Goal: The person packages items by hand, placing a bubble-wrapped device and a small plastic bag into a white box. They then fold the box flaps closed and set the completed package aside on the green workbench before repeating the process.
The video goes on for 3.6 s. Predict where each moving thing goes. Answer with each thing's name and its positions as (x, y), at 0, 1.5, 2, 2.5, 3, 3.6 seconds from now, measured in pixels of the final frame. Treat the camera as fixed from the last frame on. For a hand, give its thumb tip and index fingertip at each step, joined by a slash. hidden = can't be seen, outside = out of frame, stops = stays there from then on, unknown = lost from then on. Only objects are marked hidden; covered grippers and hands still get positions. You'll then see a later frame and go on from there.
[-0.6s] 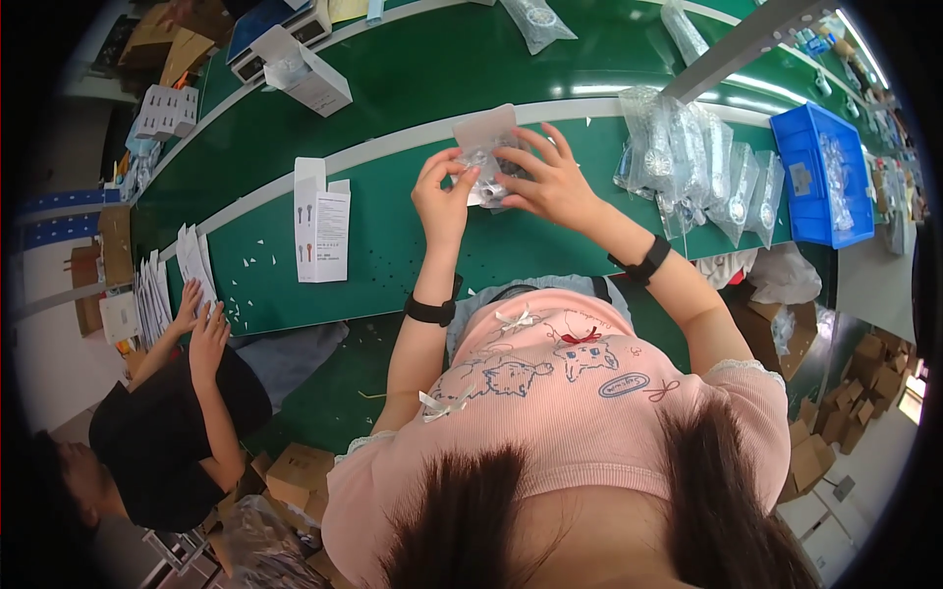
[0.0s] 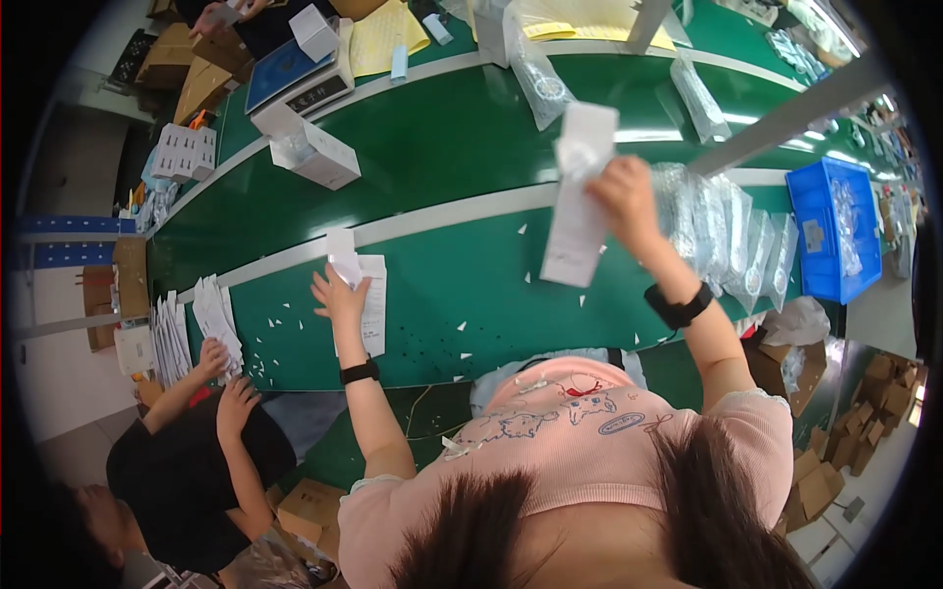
white cardboard box: (578, 199) (558, 89) stops
white cardboard box: (361, 294) (492, 258) (560, 265) (580, 268) (568, 272) (562, 250)
bubble-wrapped device: (541, 84) (557, 154) (561, 255) (560, 255) hidden hidden
small plastic bag: hidden hidden hidden (700, 278) (586, 262) (557, 241)
left hand: (367, 280)/(327, 265) (505, 268)/(452, 234) (557, 287)/(512, 262) (568, 287)/(532, 252) (533, 253)/(519, 253) (537, 240)/(525, 241)
right hand: (597, 194)/(594, 185) (561, 128)/(577, 99) (586, 277)/(594, 250) (697, 293)/(705, 285) (620, 263)/(631, 248) (563, 297)/(553, 279)

